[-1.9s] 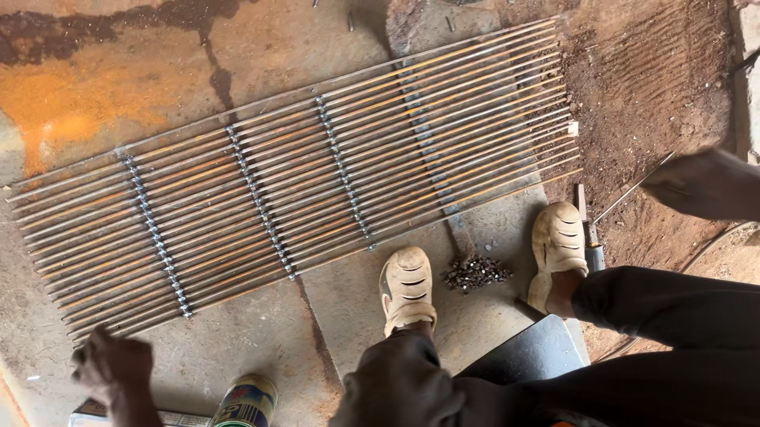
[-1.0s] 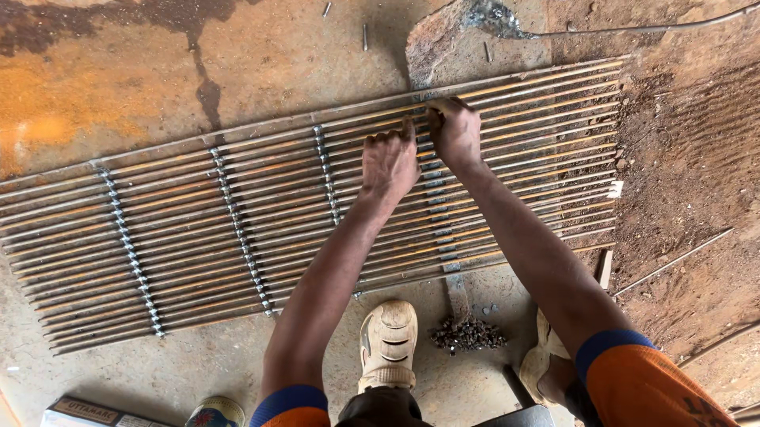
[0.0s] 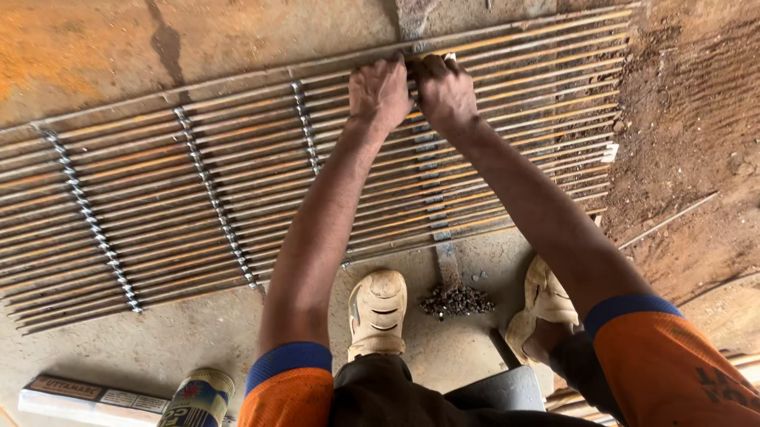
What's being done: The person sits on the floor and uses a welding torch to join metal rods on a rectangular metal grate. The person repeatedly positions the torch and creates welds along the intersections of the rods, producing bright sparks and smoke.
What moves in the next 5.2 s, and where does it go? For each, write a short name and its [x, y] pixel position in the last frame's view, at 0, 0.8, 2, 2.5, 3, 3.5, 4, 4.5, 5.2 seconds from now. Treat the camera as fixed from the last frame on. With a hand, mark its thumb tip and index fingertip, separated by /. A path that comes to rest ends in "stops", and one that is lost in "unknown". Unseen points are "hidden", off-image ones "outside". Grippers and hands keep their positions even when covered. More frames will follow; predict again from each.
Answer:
left hand: [402, 90]/[391, 67] [371, 186]/[367, 173] [414, 270]/[409, 266] [408, 297]/[404, 291] unknown
right hand: [423, 78]/[415, 62] [479, 302]/[475, 300] [702, 417]/[677, 400] [646, 384]/[613, 368] [675, 383]/[651, 372] [597, 324]/[592, 311] [471, 121]/[468, 115] [421, 75]/[419, 63] [432, 78]/[426, 78]

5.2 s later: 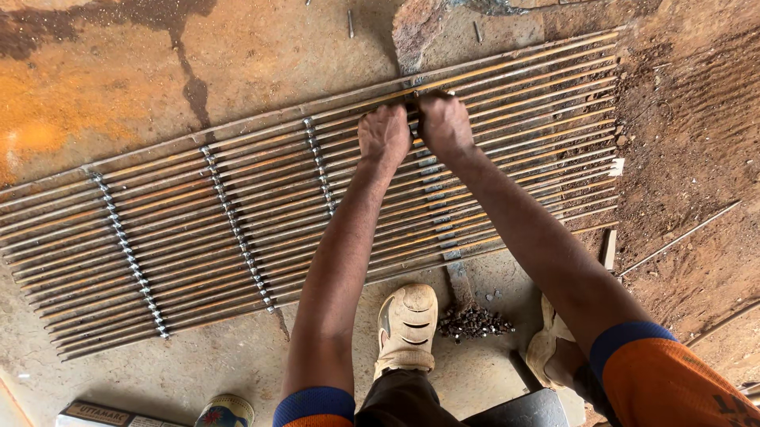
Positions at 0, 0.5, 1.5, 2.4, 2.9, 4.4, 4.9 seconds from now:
handful of small metal spacer pieces: hidden hidden [363, 213] [368, 226] [367, 234] hidden hidden
left hand: [397, 126]/[397, 123] [398, 127]/[396, 114] [371, 201]/[370, 194] [375, 212]/[373, 203] [374, 219]/[373, 212] [410, 162]/[402, 120] [408, 149]/[400, 127]
right hand: [432, 108]/[425, 109] [433, 115]/[428, 114] [494, 316]/[489, 308] [510, 299]/[501, 296] [492, 313]/[486, 306] [431, 117]/[429, 102] [419, 114]/[415, 110]

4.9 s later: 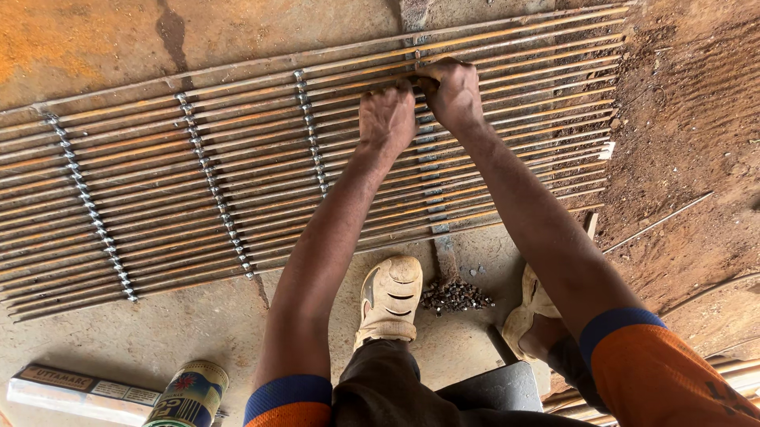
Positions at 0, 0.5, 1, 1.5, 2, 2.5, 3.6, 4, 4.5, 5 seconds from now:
left hand: [405, 113]/[399, 89] [398, 92]/[406, 60] [387, 134]/[384, 111] [368, 168]/[367, 160] [372, 173]/[370, 165] [375, 168]/[374, 159] [404, 141]/[399, 92] [411, 134]/[403, 105] [404, 131]/[397, 93] [381, 163]/[376, 132]
right hand: [421, 75]/[417, 70] [433, 84]/[422, 83] [498, 207]/[493, 209] [492, 298]/[482, 291] [501, 305]/[487, 295] [495, 285]/[489, 281] [436, 90]/[433, 86] [425, 90]/[420, 84] [433, 89]/[421, 87] [501, 227]/[496, 227]

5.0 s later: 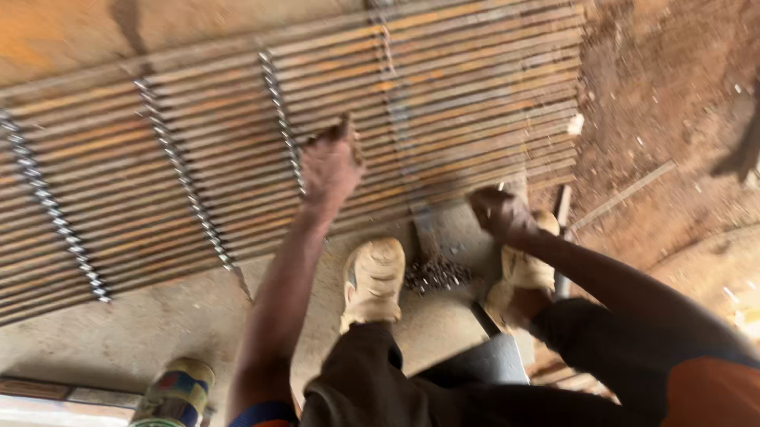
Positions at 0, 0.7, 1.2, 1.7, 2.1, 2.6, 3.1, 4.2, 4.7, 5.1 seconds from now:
left hand: [355, 144]/[348, 113] [344, 160]/[340, 140] [360, 138]/[359, 109] [364, 132]/[373, 90] [375, 97]/[371, 100] [367, 124]/[357, 115] [346, 188]/[336, 168] [380, 132]/[372, 92] [377, 108]/[376, 102] [373, 109]/[370, 90]
right hand: [477, 203]/[473, 204] [473, 258]/[471, 256] [422, 124]/[420, 124] [398, 77]/[394, 71] [402, 82]/[395, 79] [462, 168]/[460, 177] [481, 286]/[475, 276] [398, 89]/[395, 81] [400, 91]/[391, 86] [428, 105]/[420, 107]

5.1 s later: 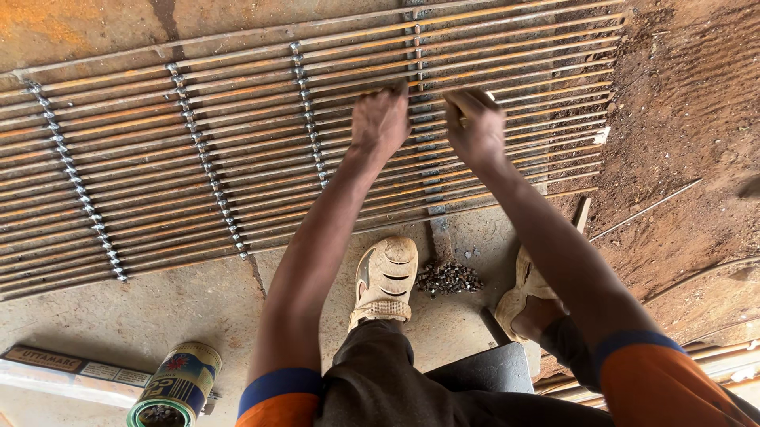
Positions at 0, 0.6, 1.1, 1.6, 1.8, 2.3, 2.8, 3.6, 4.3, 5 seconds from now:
left hand: [399, 106]/[397, 87] [384, 152]/[380, 149] [388, 152]/[385, 145] [399, 141]/[397, 103] [402, 134]/[398, 106] [404, 137]/[398, 106] [390, 147]/[388, 124] [393, 147]/[392, 136] [397, 160]/[405, 123] [398, 149]/[392, 123]
right hand: [456, 105]/[448, 106] [488, 283]/[481, 279] [494, 265]/[484, 264] [432, 101]/[428, 97] [428, 99]/[422, 92] [427, 99]/[420, 98] [490, 242]/[486, 236] [475, 200]/[474, 208] [426, 112]/[422, 105] [438, 114]/[439, 118]

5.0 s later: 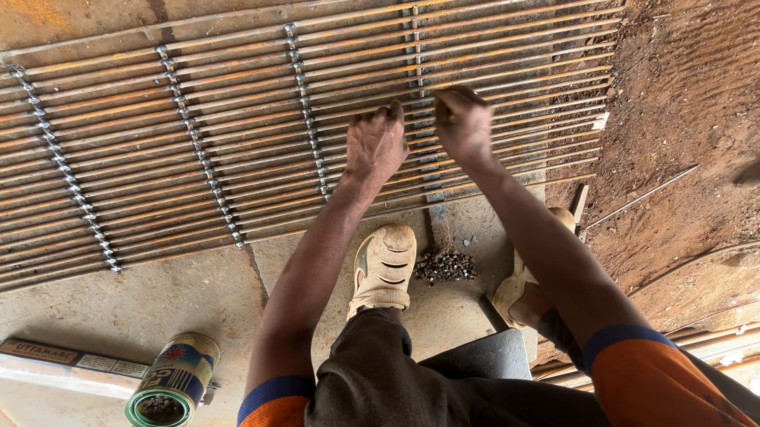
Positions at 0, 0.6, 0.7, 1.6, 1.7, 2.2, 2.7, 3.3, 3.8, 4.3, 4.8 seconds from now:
left hand: [397, 135]/[391, 108] [390, 141]/[388, 117] [389, 145]/[386, 120] [386, 143]/[384, 116] [385, 142]/[383, 117] [401, 153]/[397, 111] [408, 153]/[401, 129] [403, 151]/[401, 130] [401, 132]/[397, 103] [378, 146]/[376, 136] [383, 151]/[381, 139]
right hand: [438, 98]/[439, 102] [485, 261]/[479, 265] [484, 264]/[475, 266] [468, 175]/[467, 176] [465, 166]/[465, 162] [442, 114]/[438, 112] [431, 104]/[424, 101] [436, 102]/[425, 100] [448, 115]/[440, 118] [482, 264]/[476, 259] [484, 227]/[475, 228]

